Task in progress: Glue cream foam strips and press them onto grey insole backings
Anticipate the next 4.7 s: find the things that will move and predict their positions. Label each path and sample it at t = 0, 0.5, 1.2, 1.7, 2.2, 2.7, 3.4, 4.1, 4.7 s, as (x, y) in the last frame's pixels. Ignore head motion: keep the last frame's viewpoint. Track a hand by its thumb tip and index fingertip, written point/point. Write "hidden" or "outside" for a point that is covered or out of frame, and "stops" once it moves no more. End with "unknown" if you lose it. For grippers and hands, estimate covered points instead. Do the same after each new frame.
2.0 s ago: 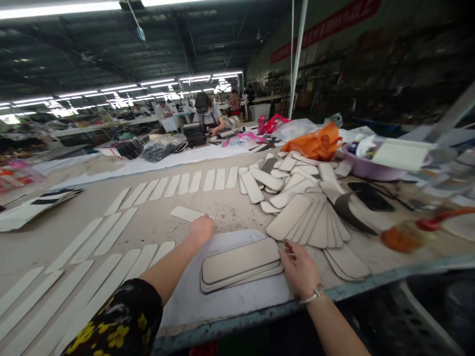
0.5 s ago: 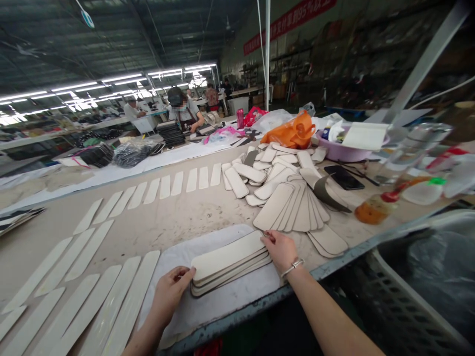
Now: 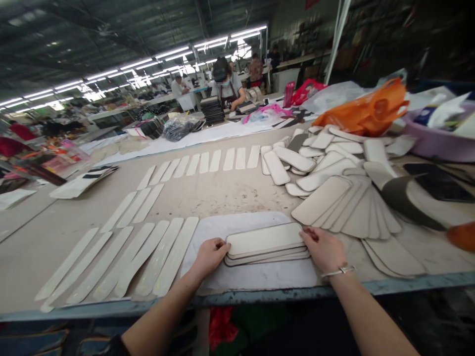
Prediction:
left hand: (229, 245)/(225, 253) (229, 248)/(226, 254) (230, 248)/(225, 254) (229, 250)/(225, 254) (229, 249)/(225, 254) (230, 248)/(225, 253) (229, 248)/(224, 253) (231, 248)/(225, 253) (225, 247)/(223, 241)
right hand: (304, 233)/(305, 231) (304, 233)/(306, 230) (305, 234)/(305, 230) (303, 235)/(306, 233) (303, 234)/(304, 232) (305, 233)/(303, 232) (304, 233)/(302, 232) (241, 268)/(246, 236) (281, 254)/(290, 230)

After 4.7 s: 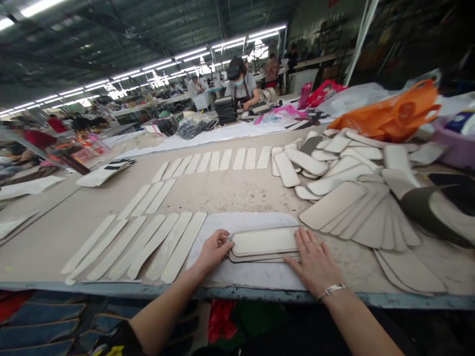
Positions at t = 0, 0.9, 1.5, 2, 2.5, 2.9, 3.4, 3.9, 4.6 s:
cream foam strip: (266, 241) (266, 242) (281, 240) (276, 241) (272, 244) (278, 232) (295, 228) (316, 258) (307, 268)
grey insole backing: (266, 245) (266, 245) (266, 245) (275, 244) (273, 247) (279, 235) (294, 230) (314, 260) (306, 271)
left hand: (231, 243)/(229, 237) (234, 257)/(238, 253) (236, 260)/(244, 256) (232, 260)/(239, 251) (229, 250)/(231, 241) (233, 248)/(238, 251) (295, 206)/(305, 210) (325, 254)/(331, 263) (314, 236)/(320, 242)
right hand: (287, 256)/(297, 233) (288, 256)/(297, 233) (256, 263)/(262, 234) (308, 239)/(315, 230) (307, 238)/(314, 234) (319, 230)/(317, 230) (330, 235)/(317, 231) (343, 228)/(333, 222) (321, 229)/(319, 227)

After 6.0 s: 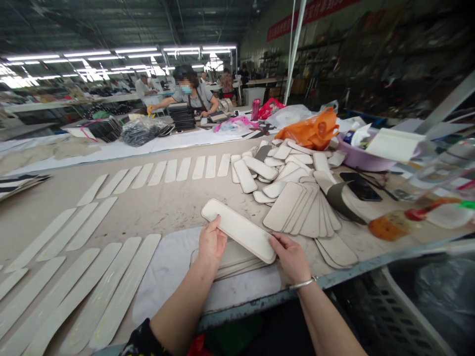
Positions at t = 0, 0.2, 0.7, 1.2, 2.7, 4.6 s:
cream foam strip: (238, 230) (237, 238) (243, 251) (250, 251) (240, 242) hidden
grey insole backing: (238, 232) (237, 240) (243, 253) (250, 253) (241, 244) hidden
stack of grey insole backings: (234, 261) (234, 261) (234, 261) (262, 267) (250, 238) hidden
left hand: (221, 215)/(220, 211) (222, 243)/(222, 234) (236, 274)/(229, 233) (237, 279)/(236, 241) (235, 259)/(229, 244) (244, 228)/(244, 231)
right hand: (271, 238)/(269, 236) (275, 233)/(274, 225) (269, 239)/(270, 227) (272, 240)/(275, 225) (286, 239)/(287, 228) unknown

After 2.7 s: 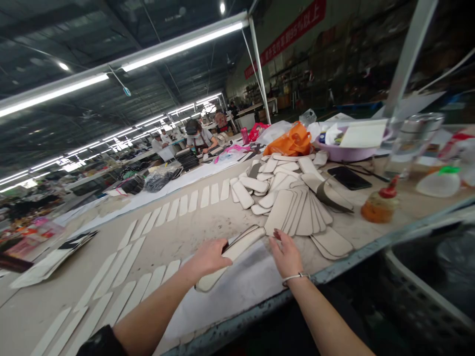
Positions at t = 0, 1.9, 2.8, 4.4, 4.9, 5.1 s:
stack of grey insole backings: (237, 243) hidden (251, 177) hidden hidden hidden
grey insole backing: (279, 212) (279, 212) (279, 217) (258, 259) (275, 245) (275, 245)
left hand: (232, 265)/(228, 254) (238, 238)/(242, 241) (229, 233)/(235, 239) unknown

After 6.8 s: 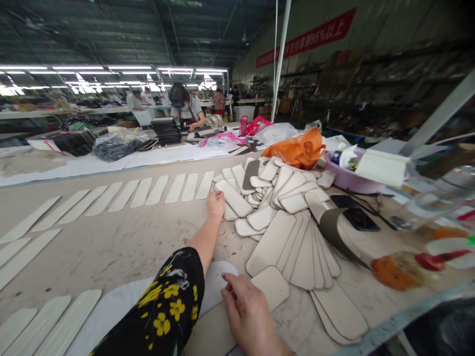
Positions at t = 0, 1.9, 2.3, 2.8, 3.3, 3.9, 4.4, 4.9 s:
grey insole backing: (256, 297) (230, 324) (204, 339) (201, 346) (198, 355) stops
cream foam strip: (205, 185) (155, 245) (123, 348) outside (206, 328) (212, 330) stops
left hand: (222, 194)/(223, 193) (109, 272)/(113, 274) outside outside (136, 347)/outside (140, 332)/(148, 339) (147, 337)/(149, 340) (152, 336)/(151, 342)
right hand: (229, 293)/(221, 277) outside/(200, 342) (216, 320)/(211, 306) (215, 347)/(212, 346) (258, 310)/(261, 300) (254, 309)/(262, 310) (254, 309)/(261, 307) (255, 308)/(259, 308)

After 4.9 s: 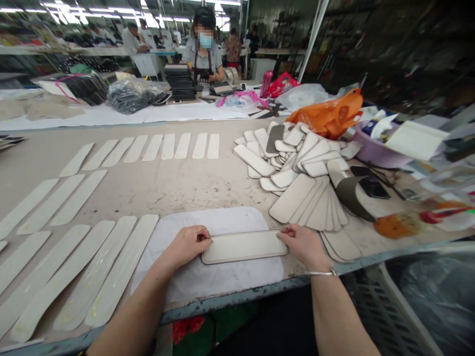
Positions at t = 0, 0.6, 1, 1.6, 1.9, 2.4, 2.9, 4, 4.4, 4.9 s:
cream foam strip: (244, 246) (244, 245) (245, 246) (243, 246) (244, 246) (242, 247) (236, 248) (241, 248) (250, 245) (252, 255)
left hand: (209, 240)/(208, 243) (210, 240)/(209, 243) (208, 240)/(205, 235) (206, 245)/(207, 235) (207, 245)/(207, 234) (206, 245)/(207, 235) (205, 246)/(207, 235) (223, 254)/(224, 231) (237, 271)/(233, 237) (230, 263)/(233, 238)
right hand: (281, 234)/(283, 235) (280, 233)/(283, 235) (280, 233)/(283, 235) (281, 233)/(283, 234) (282, 234)/(283, 235) (281, 234)/(283, 235) (256, 242)/(267, 220) (256, 266)/(265, 236) (258, 264)/(267, 235) (260, 272)/(266, 237)

